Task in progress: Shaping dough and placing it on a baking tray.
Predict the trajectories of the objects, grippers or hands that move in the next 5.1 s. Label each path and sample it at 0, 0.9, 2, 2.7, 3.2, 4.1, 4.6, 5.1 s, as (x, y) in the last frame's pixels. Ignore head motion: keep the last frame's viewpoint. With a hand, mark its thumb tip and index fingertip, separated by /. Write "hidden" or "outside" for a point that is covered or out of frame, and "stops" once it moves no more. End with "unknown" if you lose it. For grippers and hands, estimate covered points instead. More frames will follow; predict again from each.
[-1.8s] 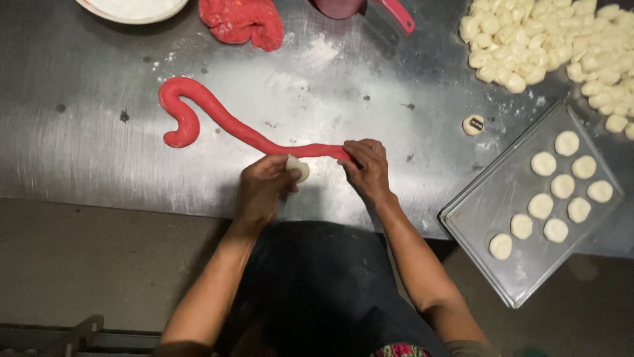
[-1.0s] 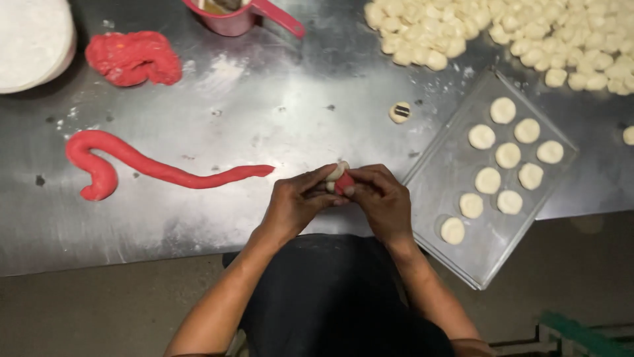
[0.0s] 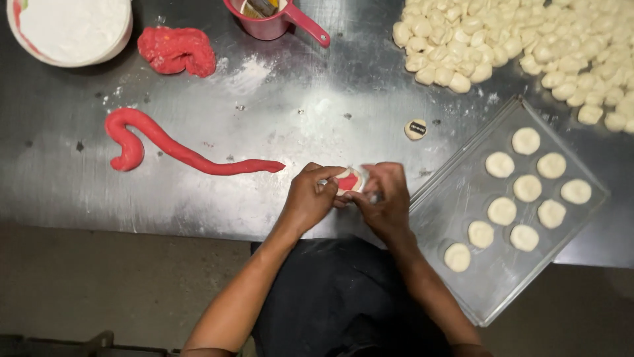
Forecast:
white dough piece: (349, 182) (344, 190) (356, 189) (404, 192) (437, 194) (486, 176) stops
left hand: (338, 180)/(345, 173) (336, 186)/(341, 185) (277, 171)/(291, 154) (253, 165)/(262, 151) (346, 182)/(357, 174) (315, 190)/(315, 183) (328, 186)/(328, 178) (335, 174)/(340, 164)
right hand: (348, 193)/(364, 166) (339, 186)/(341, 184) (350, 195)/(351, 188) (347, 139)/(378, 122) (441, 194)/(436, 185) (521, 38)/(521, 25) (449, 9)/(464, 4) (341, 180)/(338, 154)

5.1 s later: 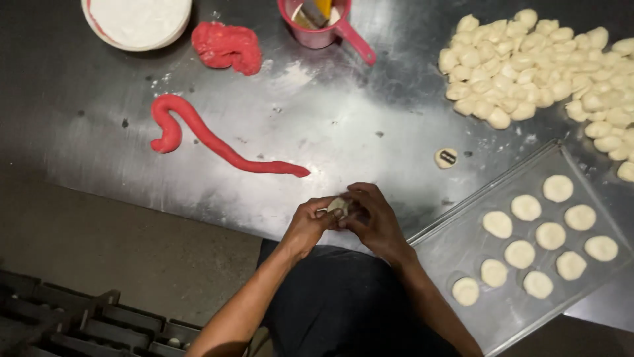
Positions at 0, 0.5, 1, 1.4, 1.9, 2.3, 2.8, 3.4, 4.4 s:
white dough piece: (337, 207) (198, 219) (260, 182) (269, 200) (149, 222) (242, 190) (335, 233) (342, 209) (364, 212)
long red dough rope: (211, 141) (191, 150) stops
small red dough piece: hidden hidden (324, 189) (271, 201) (149, 223) (241, 191) (335, 233) (342, 208) hidden
left hand: (338, 211)/(344, 201) (196, 220)/(201, 208) (255, 188)/(264, 176) (268, 206)/(280, 195) (138, 228)/(153, 213) (232, 191)/(246, 178) (333, 231)/(341, 219) (341, 211)/(341, 196) (270, 196)/(280, 181)
right hand: (342, 221)/(342, 196) (253, 195)/(257, 177) (331, 184)/(332, 180) (279, 222)/(274, 199) (256, 123)/(259, 99) (335, 165)/(335, 182) (345, 239)/(349, 227) (347, 223)/(348, 202) (368, 215)/(371, 203)

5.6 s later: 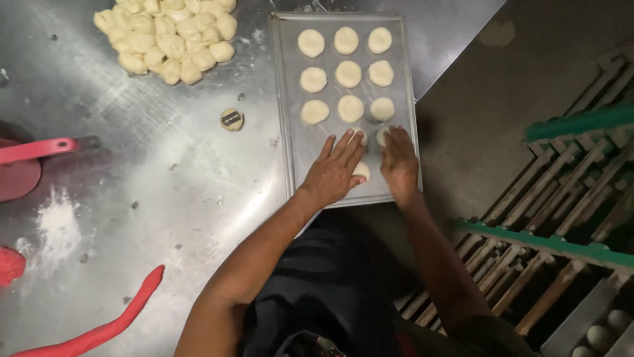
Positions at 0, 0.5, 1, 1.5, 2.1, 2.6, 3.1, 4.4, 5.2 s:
white dough piece: hidden hidden hidden (122, 286) outside outside outside (130, 332) (155, 312)
white dough piece: hidden hidden hidden hidden (172, 179) (159, 191) stops
long red dough rope: (64, 350) (64, 350) (64, 350) (64, 350) (64, 350) (25, 341) (29, 340) (37, 340) (37, 340)
left hand: (363, 180)/(361, 146) (304, 165)/(296, 140) (192, 303)/(188, 299) (180, 238)/(180, 221) outside outside outside (184, 278)/(175, 266) (213, 268)/(196, 232)
right hand: (387, 149)/(387, 135) (349, 90)/(350, 78) (221, 32)/(234, 25) (212, 251)/(187, 247) (143, 203)/(134, 198) (108, 309)/(91, 295) (108, 306)/(101, 297) (198, 265)/(183, 254) (205, 255)/(194, 248)

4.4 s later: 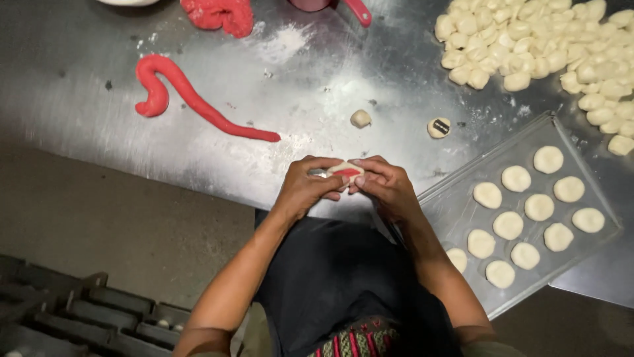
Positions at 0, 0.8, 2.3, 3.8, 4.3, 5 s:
white dough piece: (346, 174) (354, 186) (429, 207) (471, 199) stops
white dough piece: (361, 119) (361, 119) (374, 101) (232, 123) (289, 132) (350, 169)
long red dough rope: (193, 100) (193, 100) (193, 100) (192, 91) (181, 95) (181, 95)
small red dough piece: hidden hidden hidden hidden (314, 139) (358, 174)
left hand: (343, 178)/(342, 166) (355, 193)/(369, 162) (376, 96)/(380, 91) (232, 122)/(235, 114) (283, 138)/(299, 132) (349, 178)/(357, 162)
right hand: (357, 182)/(350, 165) (355, 180)/(359, 170) (433, 210)/(434, 202) (254, 138)/(255, 126) (325, 142)/(330, 136) (359, 182)/(357, 152)

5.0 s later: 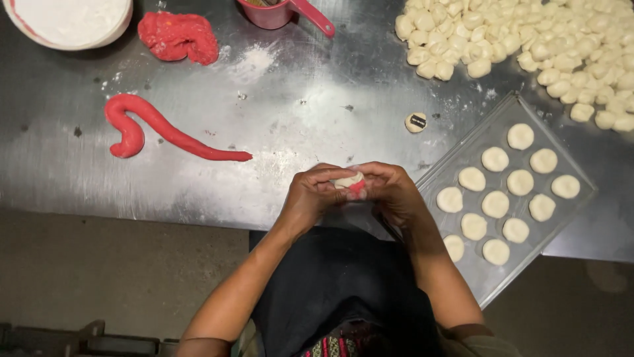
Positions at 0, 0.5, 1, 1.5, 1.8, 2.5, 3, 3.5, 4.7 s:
white dough piece: (349, 182) (336, 177) (337, 174) (351, 172) (364, 175) (353, 188) (488, 265) (499, 273) (499, 273)
small red dough piece: (357, 186) (340, 177) hidden hidden hidden hidden hidden hidden hidden
left hand: (349, 192)/(354, 175) (335, 178)/(332, 168) (331, 177)/(336, 170) (301, 183)/(310, 147) (261, 162)/(269, 142) (279, 157)/(289, 148) (453, 273)/(491, 250) (453, 203)/(457, 188) (217, 211)/(216, 197)
right hand: (358, 194)/(353, 165) (346, 174)/(340, 166) (332, 179)/(341, 165) (357, 178)/(353, 170) (378, 156)/(380, 152) (352, 189)/(365, 184) (499, 271)/(513, 261) (525, 176)/(531, 168) (275, 126)/(284, 95)

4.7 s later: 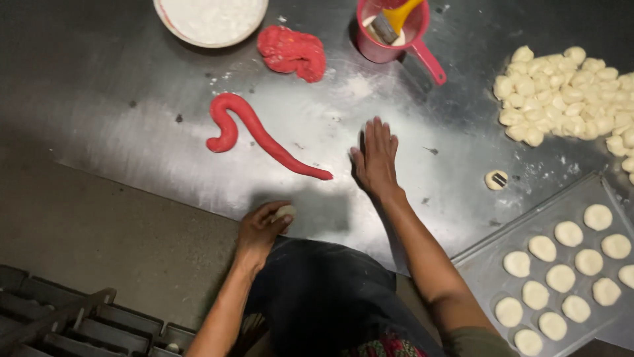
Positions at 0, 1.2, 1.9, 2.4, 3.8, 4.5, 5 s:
white dough piece: (542, 249) (542, 249) (542, 249) (542, 249) (542, 249) (542, 249) (543, 230)
white dough piece: (553, 325) (553, 325) (553, 325) (553, 325) (553, 325) (553, 325) (564, 309)
white dough piece: (517, 264) (517, 264) (517, 264) (517, 264) (517, 264) (517, 264) (511, 245)
white dough piece: (528, 342) (528, 342) (528, 342) (528, 342) (528, 342) (528, 342) (517, 320)
white dough piece: (284, 213) (357, 187) (401, 216) (399, 218) (406, 222) (520, 270) (489, 266)
metal baking tray: (560, 283) (560, 283) (560, 283) (560, 283) (560, 283) (560, 283) (578, 263)
small red dough piece: hidden (372, 195) (403, 215) (398, 219) hidden hidden hidden
left hand: (290, 217)/(290, 204) (350, 196)/(361, 179) (403, 216)/(398, 209) (397, 227)/(400, 211) (345, 182)/(356, 172) (449, 254)/(455, 249) (473, 261)/(471, 249)
right hand: (353, 151)/(368, 125) (381, 202)/(384, 198) (416, 226)/(410, 207) (407, 223)/(409, 214) (424, 186)/(452, 187) (482, 274)/(522, 266) (600, 347)/(566, 327)

